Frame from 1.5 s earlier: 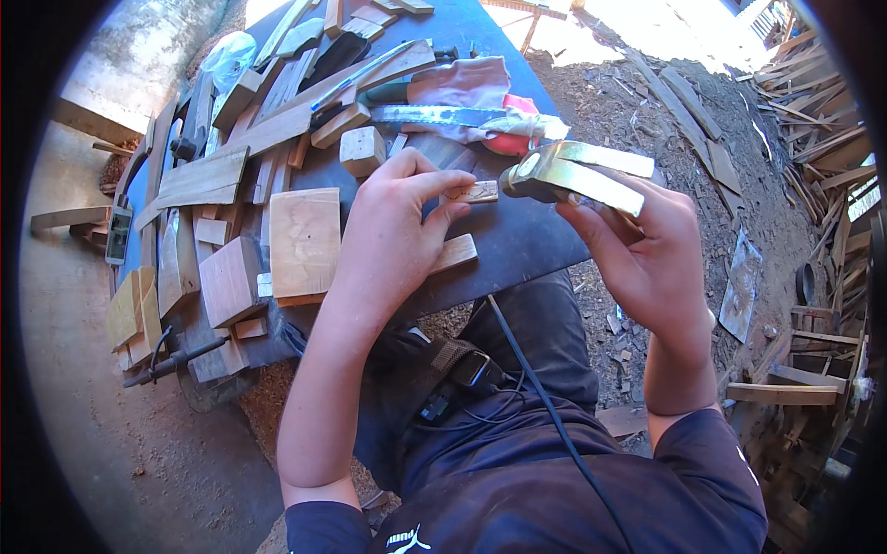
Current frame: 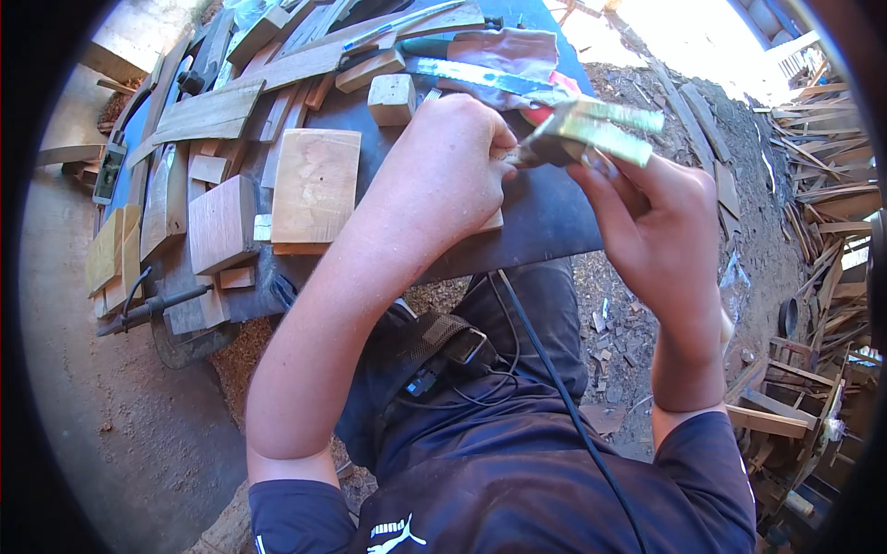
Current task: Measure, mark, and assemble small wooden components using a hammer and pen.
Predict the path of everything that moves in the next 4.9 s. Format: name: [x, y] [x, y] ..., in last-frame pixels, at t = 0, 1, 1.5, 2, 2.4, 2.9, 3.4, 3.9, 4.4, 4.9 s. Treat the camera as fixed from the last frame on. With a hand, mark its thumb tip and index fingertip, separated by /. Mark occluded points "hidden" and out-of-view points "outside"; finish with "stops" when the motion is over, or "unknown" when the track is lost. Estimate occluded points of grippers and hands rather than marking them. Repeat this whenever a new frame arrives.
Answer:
claw hammer with wooden handle: [582, 141] [642, 163] [643, 162] [644, 155] [685, 155] [648, 170] [579, 160] [617, 136] [613, 223] [625, 248]
small rectangular wooden block: [513, 158] [524, 152] [522, 157] [521, 156] [528, 162] [502, 228] [489, 155] [492, 129] [423, 28] [439, 31]
left hand: [504, 167]/[503, 141] [509, 163]/[507, 138] [510, 166]/[505, 140] [505, 169]/[501, 143] [526, 176]/[525, 146] [521, 234]/[510, 190] [510, 150]/[503, 130] [485, 139]/[496, 108] [395, 38]/[402, 34] [464, 93]/[463, 93]
right hand: [601, 167]/[602, 137] [631, 186]/[639, 159] [634, 183]/[640, 156] [628, 177]/[641, 146] [639, 165]/[661, 111] [619, 132]/[633, 103] [567, 133]/[588, 121] [597, 114]/[634, 101] [560, 209]/[605, 185] [573, 229]/[607, 209]

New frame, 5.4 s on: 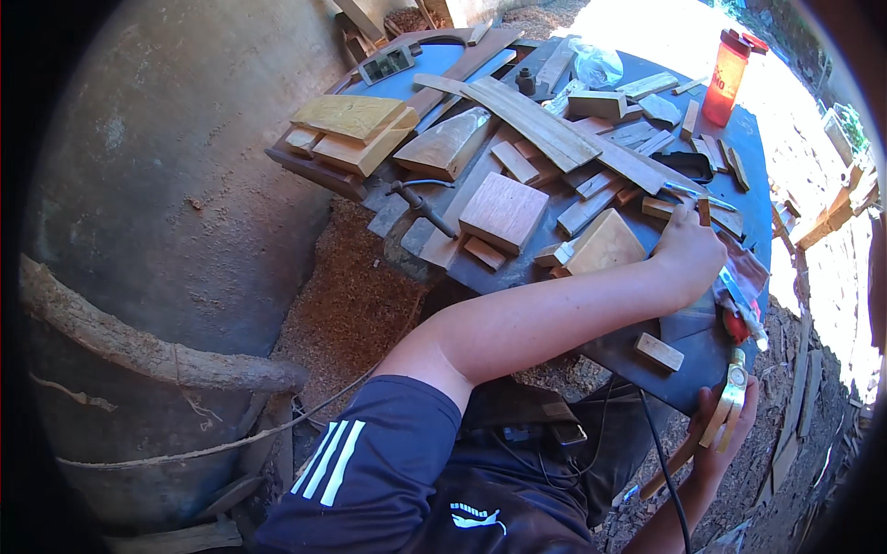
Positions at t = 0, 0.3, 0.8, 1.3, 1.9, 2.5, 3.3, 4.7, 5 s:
claw hammer with wooden handle: [718, 413] [727, 421] [745, 282] [732, 252] stops
small strip of metal nails: hidden hidden [641, 269] [675, 209] [670, 219] [684, 220] [676, 228] [666, 216] [656, 245]
tiny thin nail: hidden hidden hidden hidden hidden hidden hidden [634, 219] [606, 257]
left hand: [695, 262]/[693, 262] [724, 307]/[730, 299] [632, 284]/[639, 260] [663, 220]/[671, 203] [657, 221]/[663, 209] [671, 238]/[666, 217] [665, 248]/[657, 223] [635, 236]/[640, 224] [606, 266]/[613, 257]
right hand: [705, 386]/[726, 385] [710, 379]/[730, 377] [705, 243]/[712, 224] [681, 223]/[685, 192] [664, 233]/[664, 219] [679, 231]/[682, 230] [671, 238]/[672, 225] [666, 229]/[670, 217] [651, 270]/[652, 261]

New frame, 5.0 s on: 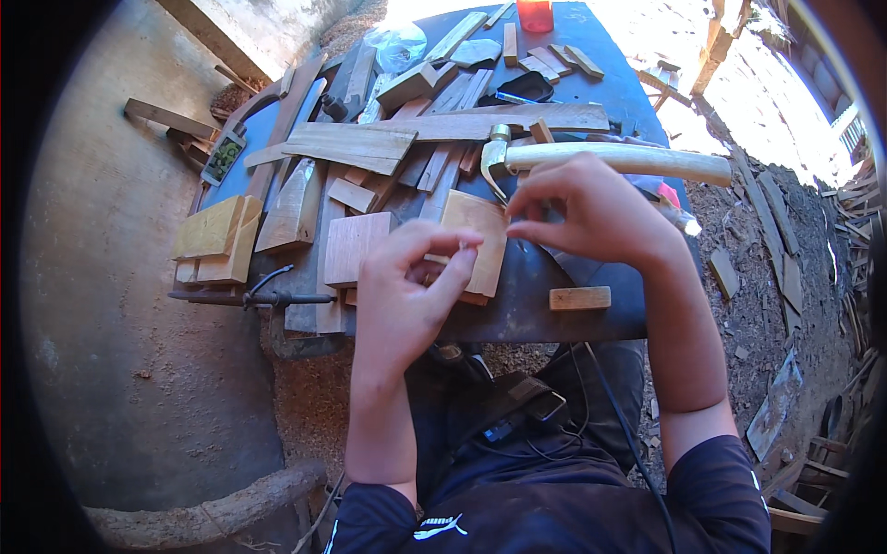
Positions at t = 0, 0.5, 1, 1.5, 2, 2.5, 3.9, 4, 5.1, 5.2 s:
claw hammer with wooden handle: [596, 157] [597, 162] [727, 214] [688, 421] [681, 356] [636, 330] [638, 344] [637, 345] [652, 342] [641, 343]
small strip of metal nails: [511, 197] [521, 248] stops
tiny thin nail: [463, 244] [501, 369] [528, 323] [554, 275] [565, 281] hidden [554, 277] [553, 278] [562, 284] [561, 284]
left hand: [467, 253]/[471, 239] [500, 379]/[502, 361] [531, 335]/[537, 308] [551, 283]/[553, 262] [559, 289]/[557, 246] [558, 287]/[547, 247] [550, 288]/[551, 269] [549, 290]/[550, 271] [555, 290]/[547, 252] [555, 290]/[547, 253]
right hand: [522, 225]/[519, 214] [570, 164]/[547, 140] [708, 244]/[718, 181] [674, 436]/[679, 382] [665, 378]/[681, 305] [631, 339]/[630, 281] [626, 343]/[633, 303] [627, 345]/[635, 305] [642, 341]/[653, 292] [632, 341]/[640, 288]

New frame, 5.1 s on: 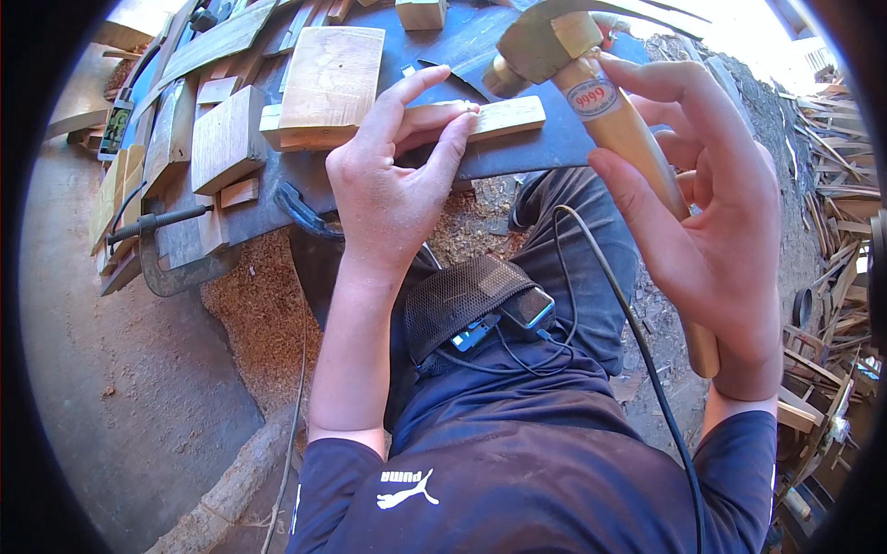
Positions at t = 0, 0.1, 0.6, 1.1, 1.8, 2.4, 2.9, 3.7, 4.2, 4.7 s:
claw hammer with wooden handle: [624, 145] [606, 145] [569, 140] [614, 133] [599, 154] [567, 164] [633, 142] [591, 165] [552, 171] [623, 128]
small rectangular wooden block: [504, 118] [504, 119] [504, 119] [501, 117] [499, 119] [497, 120] [500, 110] [500, 119] [492, 126] [491, 94]
left hand: [465, 120]/[444, 72] [466, 120]/[445, 73] [468, 122]/[451, 81] [470, 123]/[454, 85] [485, 142]/[441, 67] [495, 135]/[454, 66] [493, 130]/[447, 67] [490, 141]/[447, 76] [489, 137]/[443, 73] [479, 127]/[439, 65]
right hand: [606, 153]/[607, 74] [591, 153]/[584, 67] [580, 156]/[548, 79] [599, 153]/[587, 73] [593, 169]/[584, 100] [582, 170]/[560, 101] [635, 157]/[667, 64] [600, 171]/[588, 83] [578, 171]/[558, 93] [602, 105]/[606, 41]

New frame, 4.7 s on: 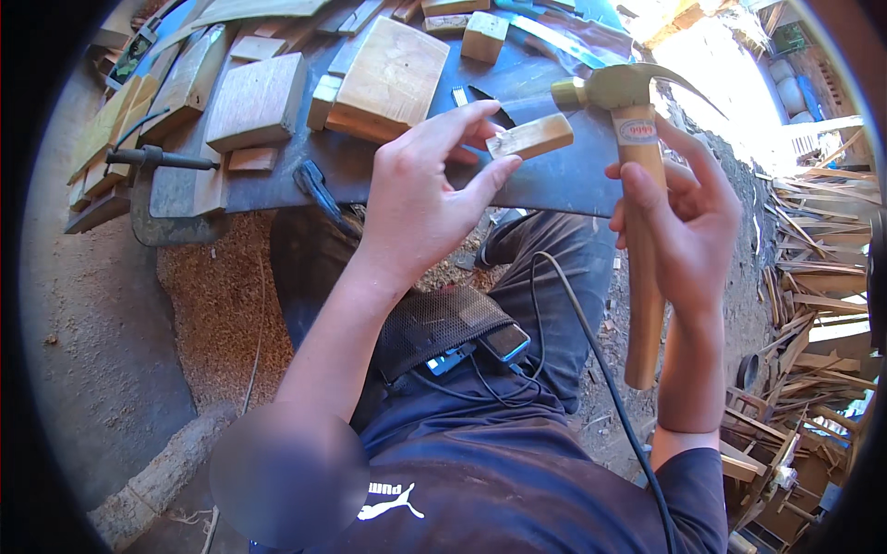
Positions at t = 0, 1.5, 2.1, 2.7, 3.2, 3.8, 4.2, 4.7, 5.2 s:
claw hammer with wooden handle: [642, 194] [564, 116] stops
small rectangular wooden block: [531, 138] [509, 226] [503, 245] [566, 222] [563, 225] [588, 189] [541, 193] [532, 184] [510, 172]
wide tan wooden block with rounded edge: [389, 79] [389, 79] [389, 79] [395, 81] [379, 79] [451, 137] [481, 127] [470, 122] [392, 152]
tiny thin nail: [504, 138] hidden hidden hidden hidden [612, 184] [575, 181] [521, 181] [498, 157]
left hand: [510, 165]/[490, 99] [501, 259]/[508, 215] [522, 277]/[456, 149] [433, 165]/[354, 72] [398, 136]/[317, 74] [425, 204]/[433, 149] [485, 196]/[441, 147] [488, 231]/[440, 146] [459, 208]/[398, 120]
right hand: [625, 171]/[638, 118] [561, 148]/[538, 92] [523, 281]/[501, 211] [577, 224]/[576, 157] [571, 226]/[567, 180] [587, 215]/[603, 163] [529, 231]/[557, 180] [520, 213]/[525, 171] [513, 193]/[502, 142]

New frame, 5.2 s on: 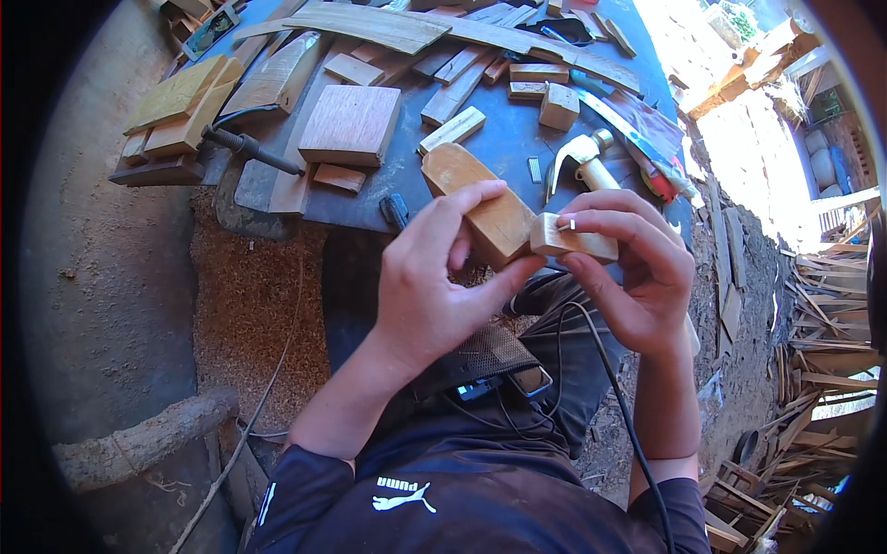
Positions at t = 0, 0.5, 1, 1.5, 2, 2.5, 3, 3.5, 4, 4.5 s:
claw hammer with wooden handle: [610, 194] [610, 194] [610, 194] [610, 194] [610, 194] [610, 194] [610, 194] [610, 194] [615, 198] [699, 147]
small rectangular wooden block: [572, 240] [551, 215] [546, 214] [559, 242] [556, 255] [553, 260] [566, 252] [570, 256] [567, 254] [568, 247]
wide tan wooden block with rounded edge: [480, 202] [499, 184] [499, 176] [498, 175] [507, 177] [509, 183] [496, 182] [499, 185] stops
tiny thin nail: [565, 226] [533, 203] [530, 205] hidden hidden hidden [553, 255] [552, 262] hidden hidden
left hand: [522, 260]/[488, 176] [511, 274]/[520, 189] [505, 271]/[513, 195] [534, 282]/[519, 203] [526, 297]/[515, 250] [519, 301]/[509, 255] [547, 294]/[540, 221] [540, 300]/[539, 238] [531, 290]/[531, 245] [537, 285]/[537, 239]
right hand: [571, 256]/[572, 215] [560, 230]/[541, 200] [556, 232]/[538, 201] [560, 269]/[538, 236] [586, 274]/[584, 195] [564, 307]/[570, 230] [571, 276]/[562, 253] [566, 281]/[559, 257] [611, 196]/[616, 167] [679, 179]/[681, 142]

